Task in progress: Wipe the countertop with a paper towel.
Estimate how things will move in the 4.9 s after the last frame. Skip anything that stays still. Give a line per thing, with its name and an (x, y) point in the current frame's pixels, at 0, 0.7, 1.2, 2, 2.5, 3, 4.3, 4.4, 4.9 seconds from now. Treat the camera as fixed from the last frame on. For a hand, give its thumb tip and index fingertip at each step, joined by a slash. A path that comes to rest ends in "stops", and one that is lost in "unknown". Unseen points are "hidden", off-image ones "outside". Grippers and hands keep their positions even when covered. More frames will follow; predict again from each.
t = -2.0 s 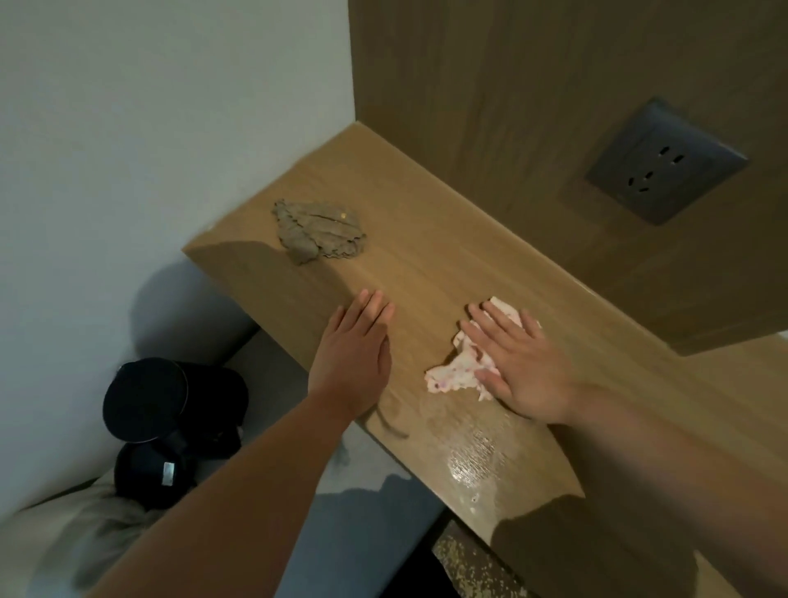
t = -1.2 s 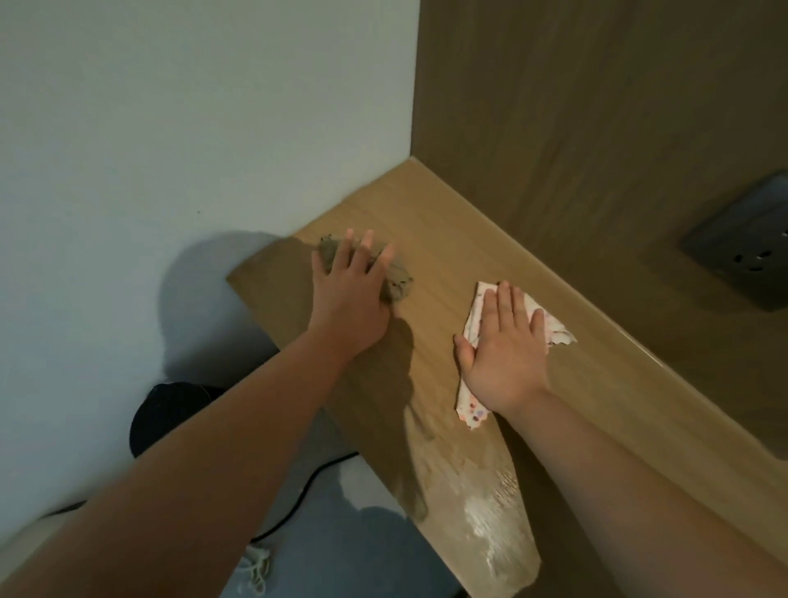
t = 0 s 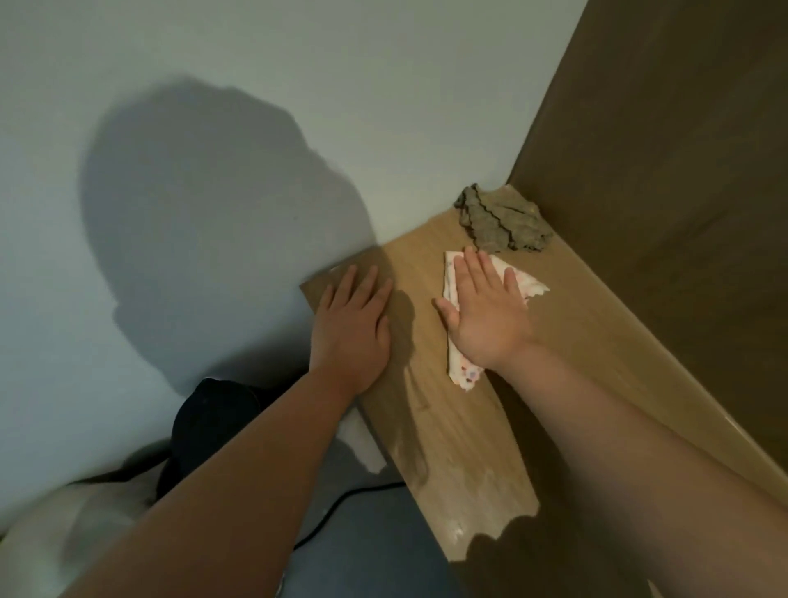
white patterned paper towel: (483, 302) (436, 343) (431, 405) (516, 442) (494, 478) (526, 531) outside outside outside
left hand: (386, 312)/(385, 279) (362, 326)/(343, 283) (353, 311)/(345, 284) (431, 344)/(425, 301) (432, 344)/(425, 301) (431, 352)/(439, 314) (566, 539)/(570, 464) (571, 552)/(581, 476) (577, 548)/(594, 480)
right hand: (438, 292)/(459, 252) (410, 350)/(401, 296) (405, 425)/(377, 376) (472, 426)/(504, 373) (456, 459)/(478, 401) (493, 506)/(522, 448) outside outside outside

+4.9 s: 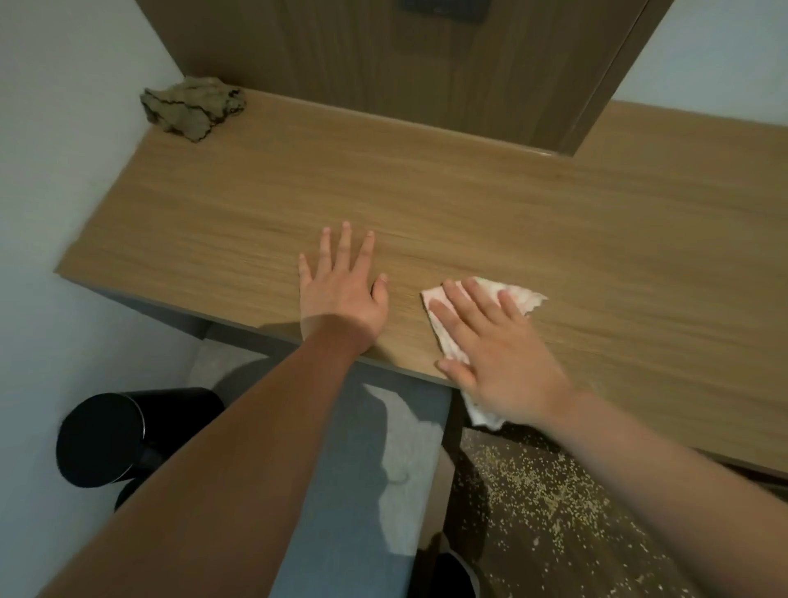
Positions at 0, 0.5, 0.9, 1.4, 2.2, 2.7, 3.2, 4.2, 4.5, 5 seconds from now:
white patterned paper towel: (478, 333) (482, 287) (410, 172) (495, 223) (552, 288) (632, 339) (693, 362) (623, 285) (580, 206) (628, 220)
left hand: (380, 269)/(364, 223) (362, 264)/(340, 220) (364, 266)/(344, 229) (364, 270)/(346, 233) (363, 265)/(349, 227) (465, 295)/(457, 245) (526, 286)/(503, 243) (518, 287)/(496, 241) stops
right hand: (436, 353)/(437, 293) (461, 283)/(450, 241) (388, 168)/(388, 136) (468, 212)/(491, 177) (521, 278)/(532, 236) (603, 325)/(608, 278) (641, 353)/(670, 300) (598, 283)/(582, 242) (550, 206)/(544, 171) (595, 220)/(591, 184)

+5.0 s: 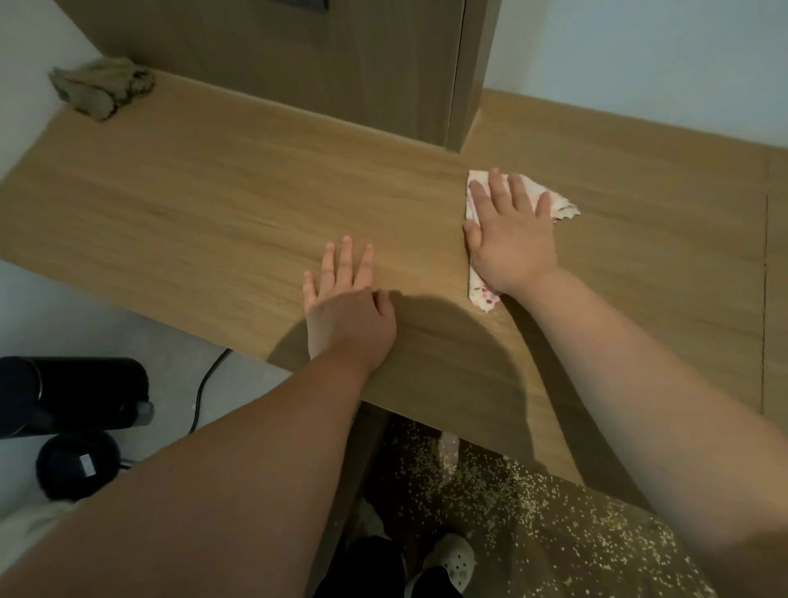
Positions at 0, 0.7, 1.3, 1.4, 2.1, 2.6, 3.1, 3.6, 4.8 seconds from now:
white patterned paper towel: (505, 222) (480, 377) (523, 387) (605, 381) (512, 354) (505, 324) (496, 316) (510, 301) (505, 129)
left hand: (377, 285)/(363, 236) (378, 284)/(362, 239) (378, 281)/(362, 237) (377, 280)/(361, 237) (378, 282)/(362, 237) (379, 285)/(363, 238) (379, 290)/(365, 243) (373, 275)/(363, 228) (421, 175)/(402, 139)
right hand: (468, 220)/(475, 182) (439, 382)/(435, 327) (494, 385)/(496, 329) (579, 358)/(602, 314) (472, 340)/(498, 289) (471, 320)/(469, 272) (470, 314)/(463, 282) (505, 272)/(531, 246) (481, 121)/(485, 100)

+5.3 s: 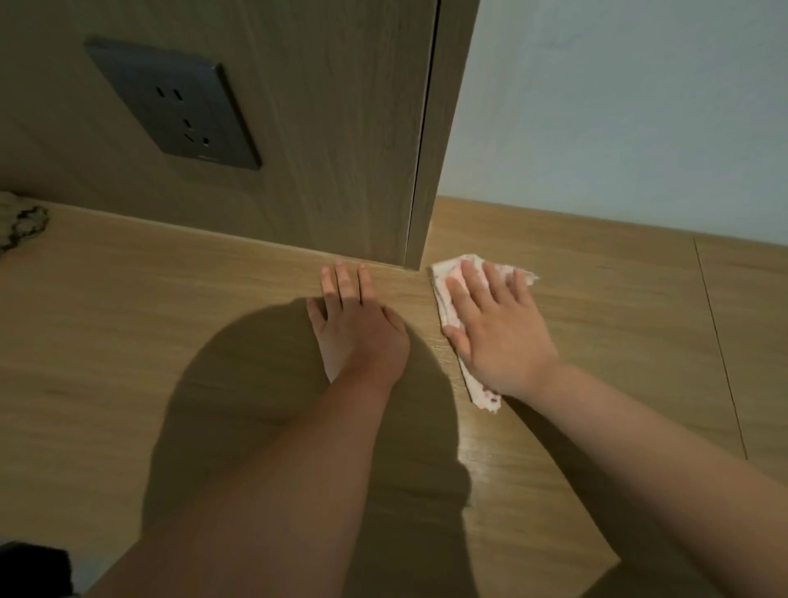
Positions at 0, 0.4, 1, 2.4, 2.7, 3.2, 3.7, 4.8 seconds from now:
white patterned paper towel: (480, 313) (526, 270) (541, 265) (538, 423) (608, 440) (709, 495) (735, 540) (666, 529)
left hand: (381, 302)/(356, 260) (382, 298)/(356, 259) (381, 300)/(356, 260) (390, 315)/(379, 272) (428, 422)/(415, 368) (487, 464)/(450, 413) (497, 462)/(448, 410) (500, 464)/(457, 410)
right hand: (444, 317)/(453, 269) (499, 241)/(522, 212) (509, 240)/(547, 219) (500, 409)/(524, 359) (578, 430)/(588, 378) (681, 478)/(693, 420) (693, 519)/(742, 464) (631, 536)/(599, 457)

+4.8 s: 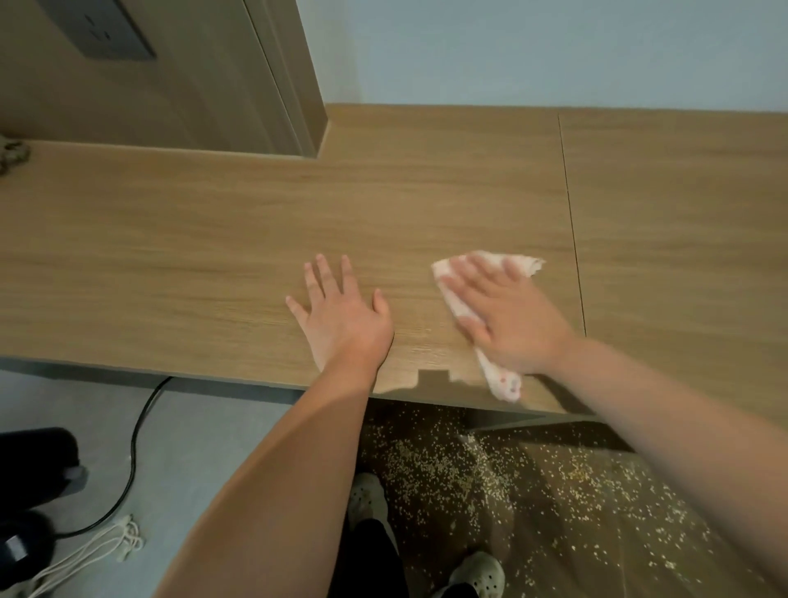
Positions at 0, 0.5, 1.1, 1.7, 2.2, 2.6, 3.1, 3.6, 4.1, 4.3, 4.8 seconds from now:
white patterned paper towel: (490, 308) (489, 313) (454, 274) (463, 264) (534, 197) (564, 171) (439, 138) (534, 172) (480, 180) (542, 157) (561, 153)
left hand: (373, 287)/(340, 252) (374, 285)/(339, 249) (374, 285)/(338, 248) (373, 285)/(338, 250) (420, 219)/(393, 186) (431, 206)/(394, 176) stops
right hand: (456, 310)/(445, 268) (452, 291)/(456, 266) (412, 274)/(409, 241) (433, 262)/(416, 229) (505, 192)/(494, 165) (531, 170)/(534, 134) (419, 138)/(409, 120) (508, 174)/(503, 144) (463, 186)/(434, 160) (522, 162)/(495, 138) (537, 149)/(531, 119)

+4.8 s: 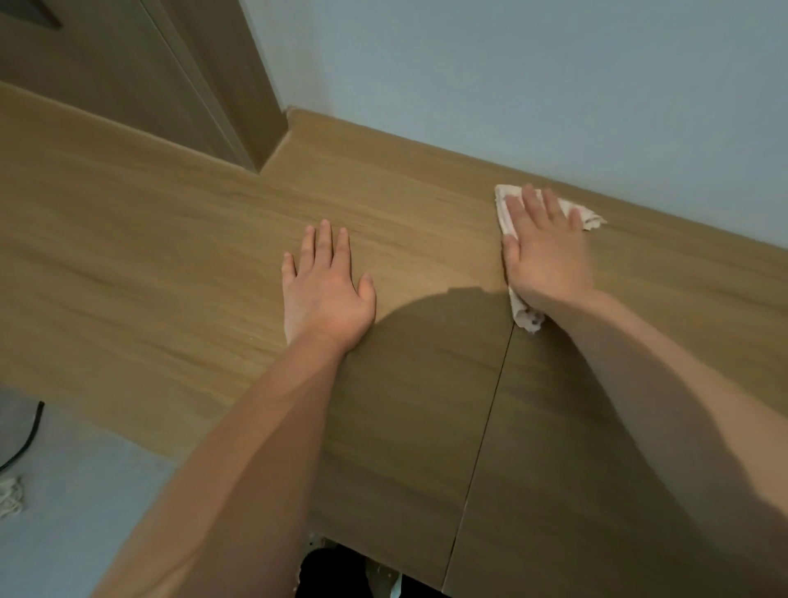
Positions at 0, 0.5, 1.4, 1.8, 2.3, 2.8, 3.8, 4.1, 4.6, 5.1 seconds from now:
white patterned paper towel: (537, 240) (544, 271) (626, 358) (589, 409) (599, 396) (634, 345) (631, 259) (543, 386) (511, 454) (505, 461)
left hand: (362, 268)/(336, 221) (361, 265)/(338, 220) (426, 340)/(425, 290) (424, 341)/(425, 291) (423, 341)/(422, 292) (430, 340)/(423, 292) (439, 342)/(427, 286) stops
right hand: (508, 229)/(515, 189) (512, 258)/(532, 216) (593, 337)/(610, 293) (563, 404)/(548, 348) (578, 394)/(570, 346) (605, 334)/(621, 289) (608, 246)/(621, 215) (510, 392)/(494, 343) (475, 463)/(477, 398) (465, 454)/(477, 394)

